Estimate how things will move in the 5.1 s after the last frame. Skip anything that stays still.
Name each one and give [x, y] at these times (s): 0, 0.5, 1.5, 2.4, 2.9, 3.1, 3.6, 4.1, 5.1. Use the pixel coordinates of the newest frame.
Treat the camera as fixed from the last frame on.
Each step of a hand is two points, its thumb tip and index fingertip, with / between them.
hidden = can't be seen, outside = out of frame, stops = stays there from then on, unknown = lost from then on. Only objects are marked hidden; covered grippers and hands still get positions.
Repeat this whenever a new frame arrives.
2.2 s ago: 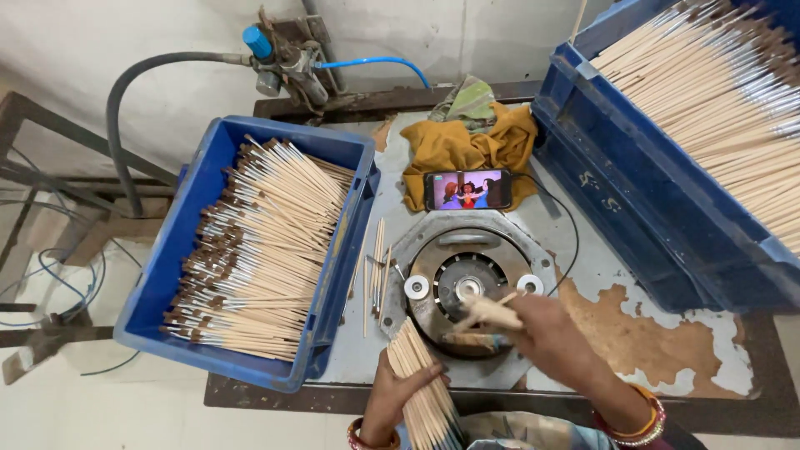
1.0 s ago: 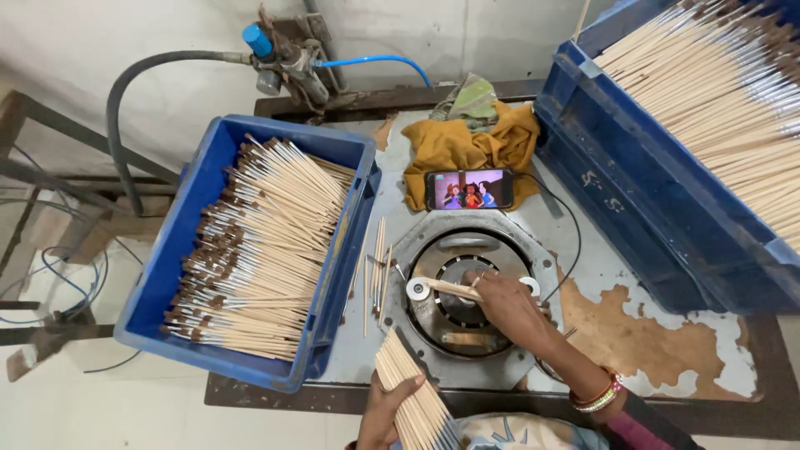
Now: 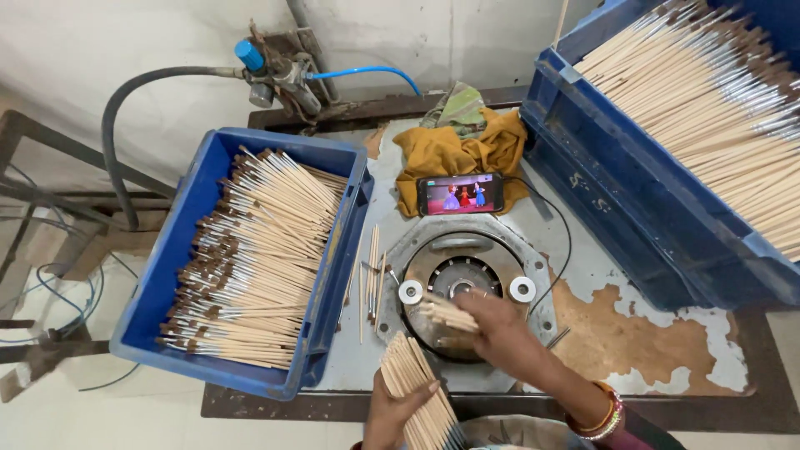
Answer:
small bunch of wooden paintbrushes: [472, 323] [476, 299] [475, 297] [476, 293] [512, 317] [483, 299] [446, 360] [489, 340] [485, 353]
left hand: [428, 381]/[410, 355] [416, 372]/[410, 363] [418, 378]/[409, 366] [416, 375]/[408, 364] [426, 365]/[418, 348] [420, 376]/[409, 361] [427, 384]/[417, 356] [434, 378]/[417, 354] [442, 380]/[437, 352]
right hand: [470, 312]/[463, 302] [485, 299]/[469, 283] [480, 299]/[467, 283] [477, 303]/[466, 291] [483, 341]/[485, 324] [486, 300]/[474, 286] [452, 343]/[448, 319] [477, 370]/[476, 359] [479, 378]/[466, 355]

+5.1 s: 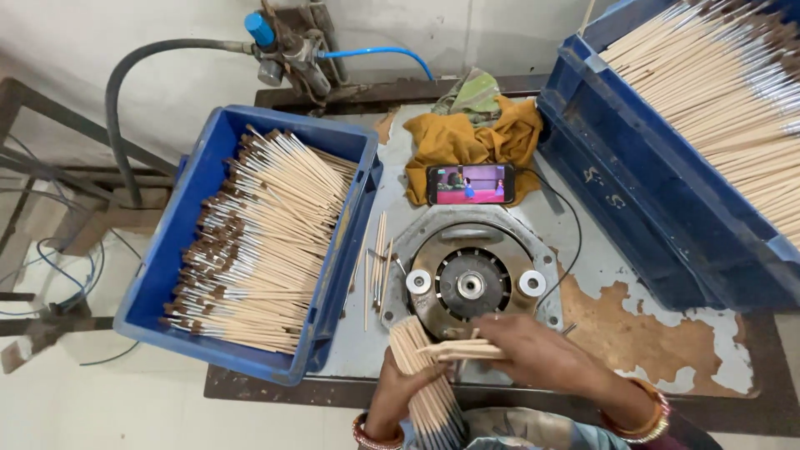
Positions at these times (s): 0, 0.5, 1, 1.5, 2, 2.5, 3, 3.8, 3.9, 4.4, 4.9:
large bundle of wooden paintbrushes: [428, 387] [415, 397] [418, 383] [415, 394] [415, 394] [426, 396] [412, 395] [414, 395] [409, 393] [422, 381] [421, 388]
small bunch of wooden paintbrushes: [488, 350] [484, 299] [501, 292] [476, 320] [484, 303] [462, 365] [486, 301] [483, 298] [481, 296] [503, 295] [473, 324]
left hand: [443, 375]/[439, 348] [419, 380]/[415, 368] [436, 373]/[430, 356] [425, 379]/[415, 359] [430, 383]/[418, 360] [446, 383]/[440, 356] [415, 378]/[407, 362] [410, 372]/[403, 362] [413, 377]/[404, 364] [435, 366]/[421, 351] [433, 370]/[425, 352]
right hand: [481, 374]/[469, 351] [484, 297]/[474, 278] [487, 316]/[480, 288] [477, 315]/[464, 292] [486, 300]/[477, 286] [460, 373]/[455, 349] [484, 297]/[473, 276] [481, 299]/[470, 277] [477, 299]/[467, 279] [486, 313]/[482, 289] [479, 311]/[466, 291]

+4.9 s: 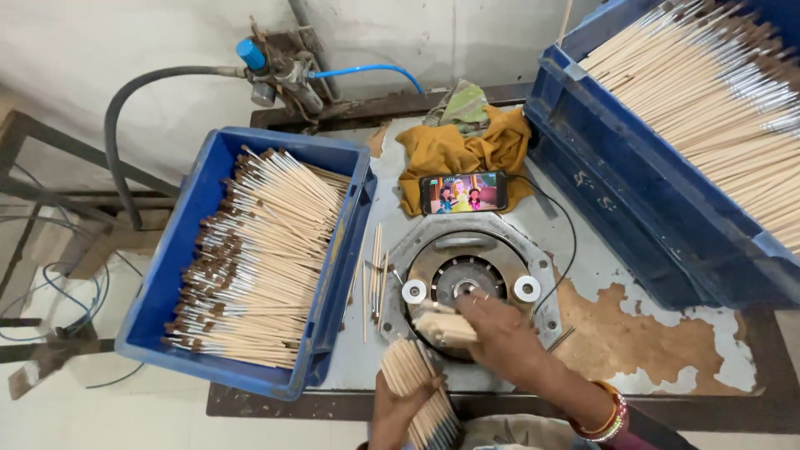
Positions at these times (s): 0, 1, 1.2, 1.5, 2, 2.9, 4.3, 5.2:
large bundle of wooden paintbrushes: [420, 397] [426, 403] [415, 393] [413, 405] [414, 395] [437, 402] [409, 392] [415, 400]
small bunch of wooden paintbrushes: [468, 330] [463, 372] [504, 302] [485, 311] [502, 320] [489, 326] [482, 360] [777, 209]
left hand: [432, 379]/[423, 360] [444, 384]/[436, 359] [429, 375]/[417, 360] [414, 387]/[409, 376] [435, 386]/[429, 364] [443, 372]/[432, 353] [421, 359]/[413, 347] [410, 374]/[411, 365]
right hand: [474, 317]/[459, 297] [460, 372]/[448, 345] [487, 322]/[484, 295] [485, 308]/[468, 285] [484, 363]/[470, 343] [456, 331]/[460, 328] [460, 352]/[458, 344] [714, 225]/[685, 182]

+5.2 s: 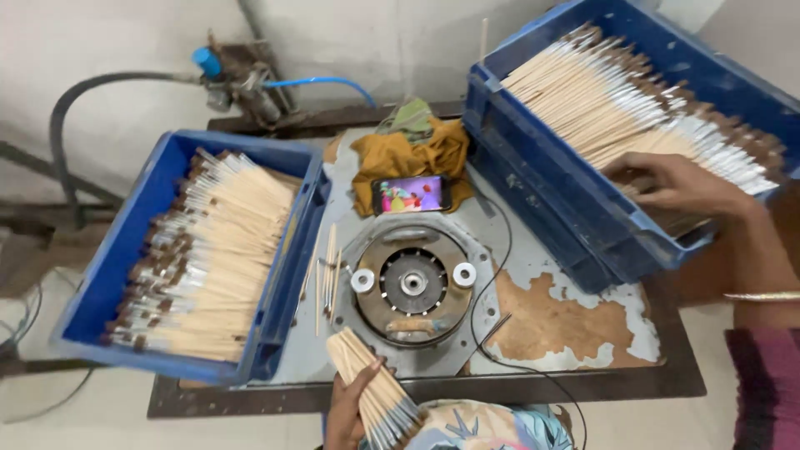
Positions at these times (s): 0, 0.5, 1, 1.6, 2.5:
large bundle of wooden paintbrushes: [374, 390] [389, 381] [352, 375] [363, 392] [360, 394]
single wooden paintbrush: hidden [408, 354] [440, 280] [412, 280] [411, 280]
left hand: [370, 364]/[371, 358] [406, 370]/[395, 346] [367, 353]/[354, 344] [368, 372]/[363, 364] [366, 380]/[362, 370]
right hand: [619, 215]/[596, 180] [430, 343]/[422, 316] [442, 296]/[436, 299] [408, 289]/[409, 284] [415, 288]/[415, 278]

